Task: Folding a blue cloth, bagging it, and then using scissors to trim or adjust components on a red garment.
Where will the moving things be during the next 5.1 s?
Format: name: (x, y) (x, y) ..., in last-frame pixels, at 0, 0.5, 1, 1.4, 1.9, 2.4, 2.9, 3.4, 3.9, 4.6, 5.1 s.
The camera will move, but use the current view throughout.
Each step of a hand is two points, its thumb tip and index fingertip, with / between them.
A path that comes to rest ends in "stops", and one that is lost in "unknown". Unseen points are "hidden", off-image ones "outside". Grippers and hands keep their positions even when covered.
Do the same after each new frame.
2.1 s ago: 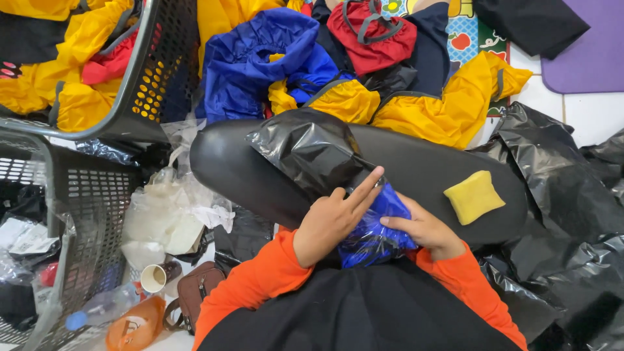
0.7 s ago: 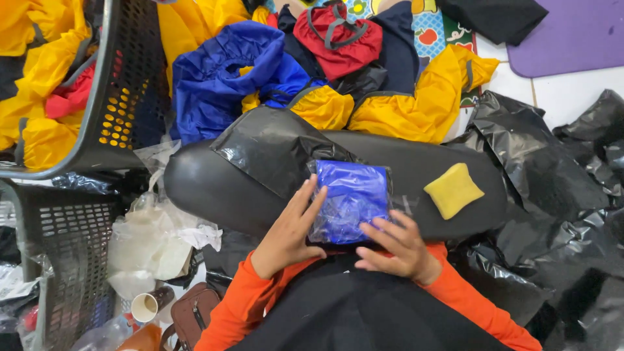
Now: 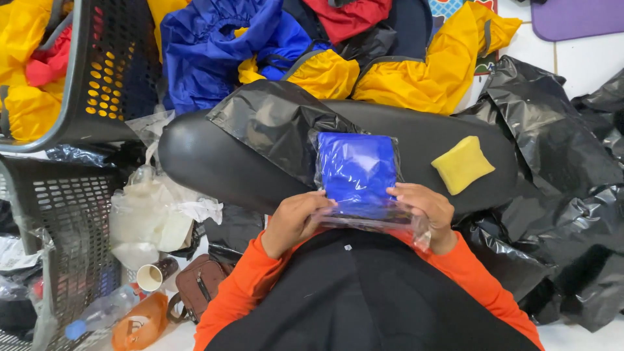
folded blue cloth in clear plastic bag: (357, 175) (355, 175) (350, 179) (347, 177) (382, 182) (402, 149) (393, 186) (394, 176) (415, 163) (429, 164) (401, 188)
black plastic mailer bag: (273, 125) (273, 125) (273, 125) (273, 125) (273, 125) (273, 125) (281, 124) (298, 134) (317, 127) (355, 122) (357, 151)
left hand: (326, 211)/(332, 208) (322, 174)/(323, 185) (322, 179)/(320, 186) (287, 174)/(276, 160) (357, 190)/(327, 136) (387, 175)/(377, 157) (319, 179)/(323, 178) (333, 186)/(348, 164) (352, 184)/(367, 167) (351, 188)/(390, 165) (365, 202)/(391, 187)
right hand: (413, 209)/(395, 197) (396, 167)/(387, 175) (339, 207)/(333, 169) (345, 228)/(329, 166) (430, 184)/(385, 183) (439, 186)/(420, 148) (415, 193)/(413, 178) (403, 183)/(409, 175) (409, 173)/(424, 169) (415, 172)/(432, 164) (411, 207)/(423, 189)

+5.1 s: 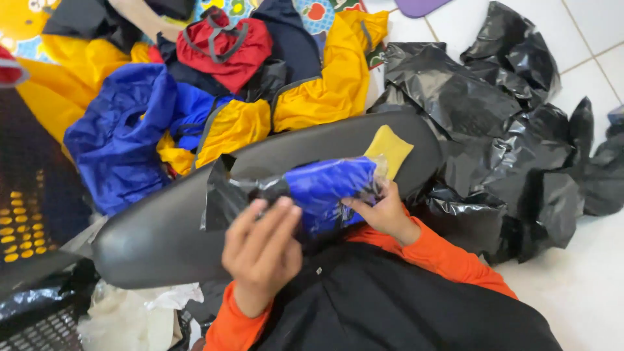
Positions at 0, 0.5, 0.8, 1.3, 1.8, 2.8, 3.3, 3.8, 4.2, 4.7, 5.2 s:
folded blue cloth in clear plastic bag: (331, 190) (347, 220) (337, 218) (336, 212) (338, 174) (340, 204) (362, 178) (321, 200) (319, 197) (307, 207) (288, 204)
black plastic mailer bag: (239, 195) (223, 231) (225, 237) (226, 238) (213, 176) (135, 245) (141, 227) (218, 193) (200, 205) (180, 213) (198, 189)
left hand: (285, 228)/(297, 206) (304, 232)/(308, 209) (313, 240)/(309, 208) (323, 202)/(335, 186) (303, 218)/(293, 213) (295, 204)/(296, 192) (332, 226)/(344, 208) (291, 229)/(282, 227) (296, 235)/(299, 235) (276, 249)/(284, 243) (272, 236)/(272, 236)
right hand: (348, 203)/(351, 182) (378, 226)/(361, 200) (359, 221)/(355, 213) (330, 223)/(333, 216) (340, 181)/(334, 171) (327, 215)/(331, 215) (336, 192)/(332, 180) (328, 182)/(308, 193) (320, 186)/(325, 203) (314, 198)/(320, 210) (302, 195)/(310, 206)

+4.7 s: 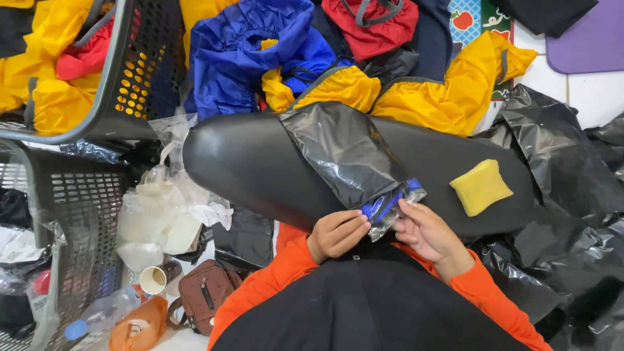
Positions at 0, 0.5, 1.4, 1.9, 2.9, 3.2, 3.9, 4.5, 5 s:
folded blue cloth in clear plastic bag: (392, 205) (377, 194) hidden hidden hidden hidden hidden hidden hidden
black plastic mailer bag: (343, 153) (345, 142) (333, 144) (339, 158) (369, 196) (370, 196) (373, 194) (367, 182) (362, 179)
left hand: (365, 227)/(372, 226) (361, 214)/(363, 214) (364, 225)/(364, 227) (363, 255)/(364, 250) (334, 234)/(342, 226) (341, 226)/(350, 223) (347, 214)/(337, 239) (354, 208)/(338, 183) (395, 225)/(393, 181)
right hand: (403, 200)/(404, 214) (393, 192)/(397, 206) (368, 179)/(366, 181) (365, 191)/(358, 192) (427, 225)/(414, 223) (417, 233)/(416, 224) (415, 198)/(412, 202) (369, 224)/(361, 190) (360, 222)/(358, 192)

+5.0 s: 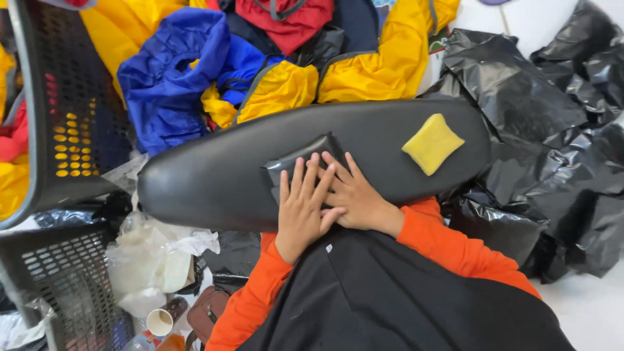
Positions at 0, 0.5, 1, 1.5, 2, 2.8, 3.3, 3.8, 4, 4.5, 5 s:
black plastic mailer bag: (304, 171) (305, 164) (303, 165) (306, 170) (321, 177) (321, 166) (326, 178) (456, 115) (569, 138) (558, 139) (547, 139)
left hand: (347, 207)/(333, 165) (345, 205)/(331, 161) (339, 202)/(329, 160) (335, 234)/(327, 169) (325, 186)/(257, 139) (314, 174)/(275, 141) (319, 180)/(264, 147) (331, 184)/(318, 161) (339, 186)/(336, 168) (326, 146)/(321, 120) (285, 113)/(275, 83)
right hand: (318, 213)/(305, 185) (322, 207)/(308, 178) (326, 225)/(307, 181) (332, 217)/(311, 184) (363, 163)/(365, 139) (313, 201)/(309, 160) (345, 194)/(344, 168) (482, 126)/(496, 144) (602, 148)/(597, 152) (541, 119)/(590, 103) (306, 173)/(293, 151)

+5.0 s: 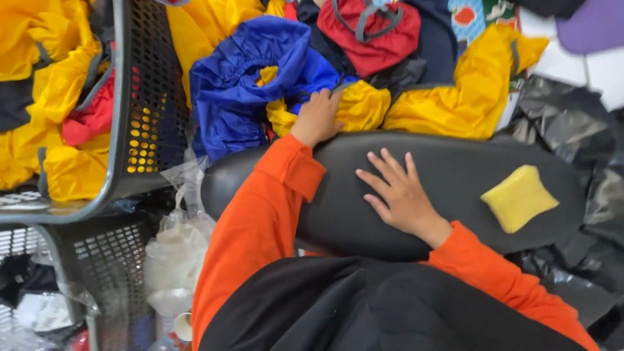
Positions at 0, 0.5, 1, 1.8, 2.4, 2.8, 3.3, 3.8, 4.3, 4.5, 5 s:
red fabric cover with gray trim: (369, 33) (369, 33) (365, 34) (429, 137) (405, 183) (390, 176) (390, 175) (394, 174) (417, 175) stops
left hand: (341, 126)/(337, 94) (421, 128)/(422, 88) (385, 80)/(384, 72) (407, 222)/(399, 227) (382, 197)/(365, 175) (373, 193)/(359, 182) (346, 181)/(348, 173) (341, 180)/(340, 167) (379, 221)/(378, 171) (389, 238)/(391, 206) (377, 203)/(380, 185)
right hand: (367, 197)/(358, 172) (350, 207)/(352, 189) (371, 214)/(366, 190) (403, 209)/(401, 187) (428, 202)/(425, 194) (382, 210)/(387, 191) (425, 198)/(426, 184) (425, 204)/(443, 182) (429, 198)/(437, 179) (426, 205)/(430, 182) (425, 211)/(437, 188)

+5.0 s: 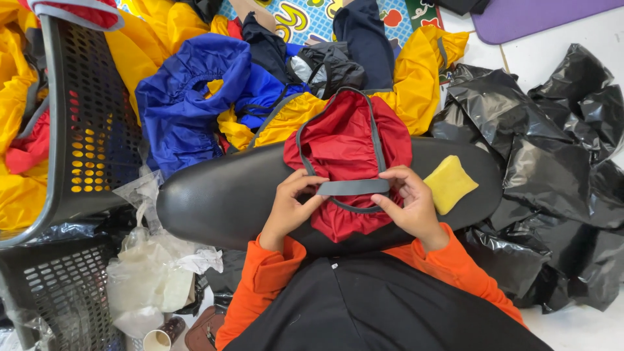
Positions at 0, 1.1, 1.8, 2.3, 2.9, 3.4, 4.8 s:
red fabric cover with gray trim: (348, 164) (327, 160) (333, 162) (345, 165) (360, 190) (353, 185) (346, 178)
left hand: (329, 195)/(328, 179) (275, 176)/(263, 152) (296, 186)/(283, 160) (326, 192)/(319, 175) (365, 222)/(370, 214) (397, 208)/(396, 201) (360, 164)/(363, 144)
right hand: (372, 197)/(379, 174) (341, 212)/(338, 204) (346, 212)/(347, 192) (365, 200)/(370, 172) (456, 194)/(450, 187) (441, 233)/(432, 219) (505, 266)/(488, 272)

